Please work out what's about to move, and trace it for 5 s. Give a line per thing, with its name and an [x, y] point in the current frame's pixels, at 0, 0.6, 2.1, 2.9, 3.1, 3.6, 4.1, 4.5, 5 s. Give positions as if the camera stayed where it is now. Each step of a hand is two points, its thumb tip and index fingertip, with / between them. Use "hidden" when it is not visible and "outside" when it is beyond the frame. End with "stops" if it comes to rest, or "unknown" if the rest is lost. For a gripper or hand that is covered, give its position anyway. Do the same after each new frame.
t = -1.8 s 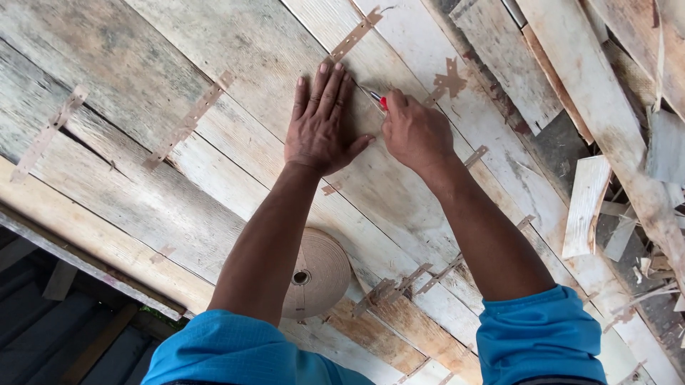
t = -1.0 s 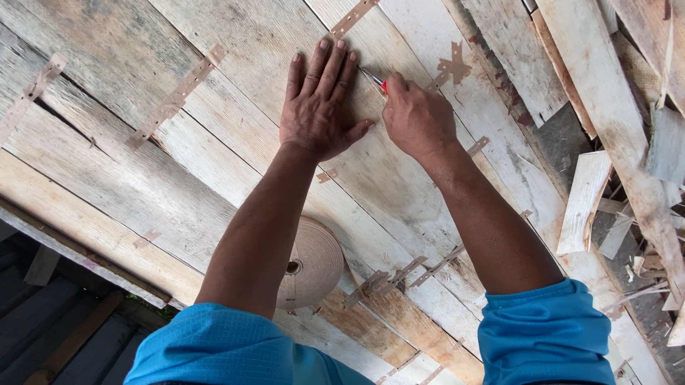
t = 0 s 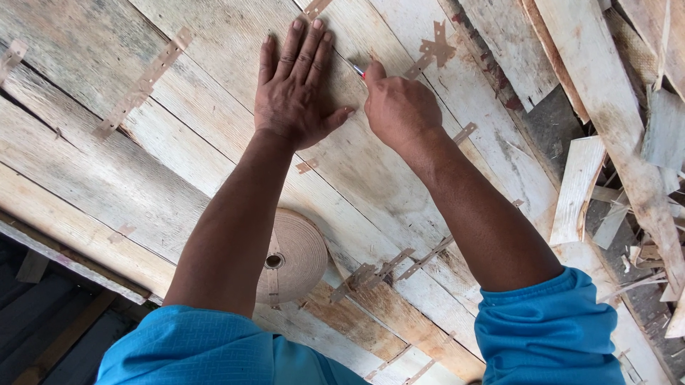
red utility knife: [363, 76] [375, 93] [397, 115] [410, 113] [415, 119] [414, 122] [446, 130] [443, 133] [440, 137]
left hand: [359, 112]/[327, 32] [358, 112]/[327, 32] [358, 112]/[328, 36] [352, 114]/[330, 38] [352, 115]/[328, 37] [352, 118]/[330, 39] [353, 117]/[329, 39] [354, 114]/[350, 46] [355, 114]/[356, 55]
right hand: [375, 96]/[379, 84] [387, 112]/[395, 103] [419, 133]/[415, 127] [402, 119]/[418, 127] [378, 100]/[391, 93] [374, 96]/[387, 99] [365, 91]/[388, 103] [395, 107]/[407, 127] [444, 67]/[443, 87]

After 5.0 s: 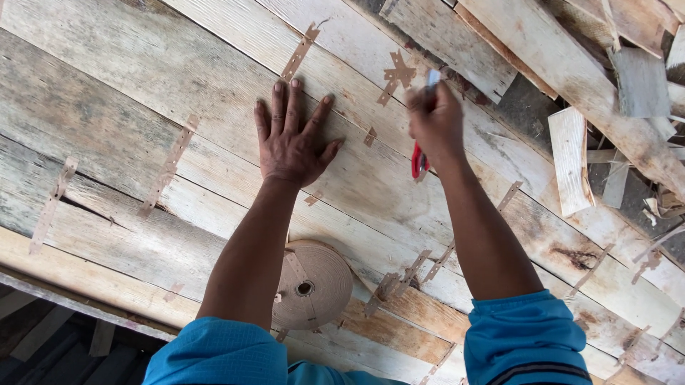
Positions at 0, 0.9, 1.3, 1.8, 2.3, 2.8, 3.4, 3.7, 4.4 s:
red utility knife: [421, 144] [381, 125] [405, 143] [408, 139] [398, 89] [392, 101] [462, 156] [494, 168] [489, 169]
right hand: [407, 86]/[412, 101] [359, 73]/[370, 92] [368, 134]/[390, 132] [379, 109]/[398, 123] [377, 84]/[393, 106] [381, 100]/[395, 111] [452, 157]/[464, 161] [475, 144]/[485, 129] [476, 148]/[482, 146]

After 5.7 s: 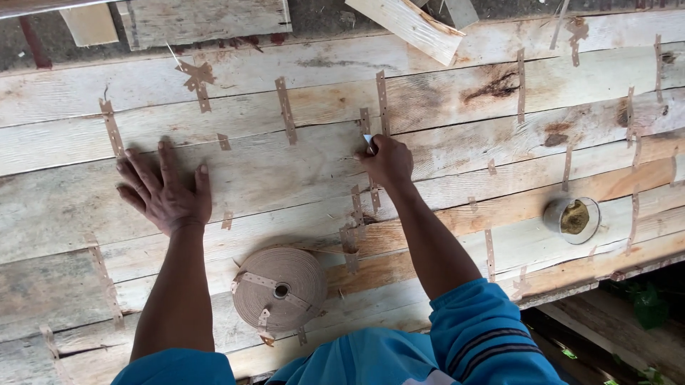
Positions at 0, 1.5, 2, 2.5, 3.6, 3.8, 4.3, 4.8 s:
red utility knife: [370, 147] [408, 168] [436, 172] [439, 173] [468, 223] [461, 214] [454, 205] [451, 203]
left hand: [205, 165]/[161, 141] [277, 189]/[257, 157] [350, 213]/[332, 177] [386, 221]/[376, 182] [392, 265]/[380, 229] [393, 269]/[383, 229] [390, 265]/[379, 225] [400, 269]/[381, 226]
right hand: [356, 156]/[373, 157] [388, 182]/[403, 165] [414, 178]/[442, 172] [416, 180]/[443, 174] [445, 209]/[462, 196] [443, 221]/[459, 211] [434, 213]/[457, 206] [432, 213]/[451, 207]

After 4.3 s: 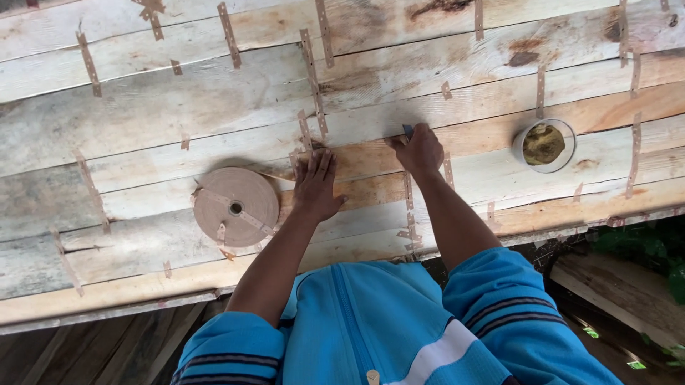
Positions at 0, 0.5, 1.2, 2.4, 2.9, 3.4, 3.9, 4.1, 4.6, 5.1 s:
red utility knife: [409, 134] [404, 131] [414, 159] [295, 199] [312, 238] [328, 252] [325, 226] [308, 222] [293, 248] [292, 246]
short strip of brown perforated tape: [222, 232] [222, 232] [222, 232] [222, 232] [222, 232] [222, 232] [222, 232] [222, 232] [201, 231] [207, 241]
left hand: [346, 197]/[335, 157] [353, 199]/[334, 156] [358, 208]/[350, 179] [217, 224]/[186, 210] [266, 204]/[274, 186] [293, 201]/[300, 202] [218, 176]/[227, 166] [191, 200]/[192, 189] [213, 231]/[213, 222] [213, 237]/[212, 234]
right hand: [387, 143]/[414, 136] [383, 141]/[406, 137] [383, 142]/[406, 138] [290, 205]/[292, 197] [296, 216]/[302, 213] [316, 231]/[326, 215] [316, 223]/[322, 215] [297, 219]/[306, 212] [277, 224]/[294, 219] [275, 222]/[293, 217]

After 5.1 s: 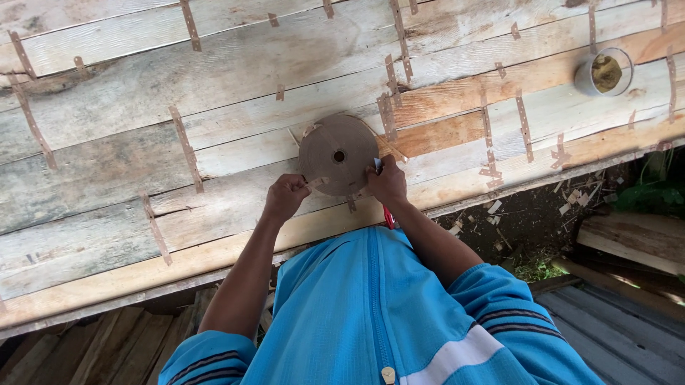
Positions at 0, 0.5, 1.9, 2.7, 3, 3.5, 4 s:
red utility knife: [383, 192] [330, 184] [557, 166] [538, 157] [548, 150] [617, 131] [641, 81]
large roll of brown paper tape: [339, 155] [265, 141] [258, 144] stops
short strip of brown perforated tape: [314, 184] [278, 161] [545, 137] [537, 122] [553, 119] [628, 86] hidden
left hand: [308, 188]/[305, 187] [273, 175]/[276, 176] [494, 153]/[493, 152] [453, 141]/[454, 141] [459, 135]/[450, 134] [542, 113]/[538, 107] [641, 106]/[630, 78]
right hand: [367, 169]/[379, 165] [325, 187]/[313, 160] [529, 128]/[527, 130] [537, 124]/[530, 130] [542, 114]/[535, 119] [624, 94]/[617, 99] [612, 85]/[616, 83]

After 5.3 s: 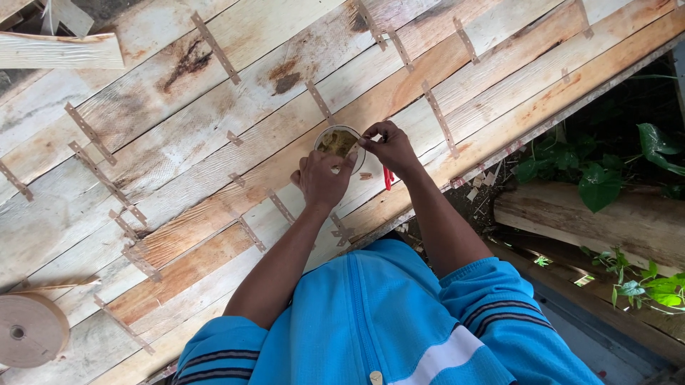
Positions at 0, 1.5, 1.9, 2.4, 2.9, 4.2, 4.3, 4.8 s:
red utility knife: [386, 171] [357, 182] [277, 206] [300, 209] stops
short strip of brown perforated tape: [353, 148] hidden hidden [205, 266] [197, 251] [196, 225] stops
left hand: [353, 154]/[344, 162] [283, 203]/[280, 209] [216, 253]/[217, 257] [204, 283]/[201, 286] [194, 268]/[194, 273] [198, 233]/[207, 235] stops
right hand: [360, 141]/[364, 137] [327, 162]/[345, 155] [261, 229]/[273, 199] [199, 247]/[207, 243] [194, 231]/[202, 229] [185, 209]/[187, 204] [186, 208]/[187, 196] [186, 211]/[192, 191]

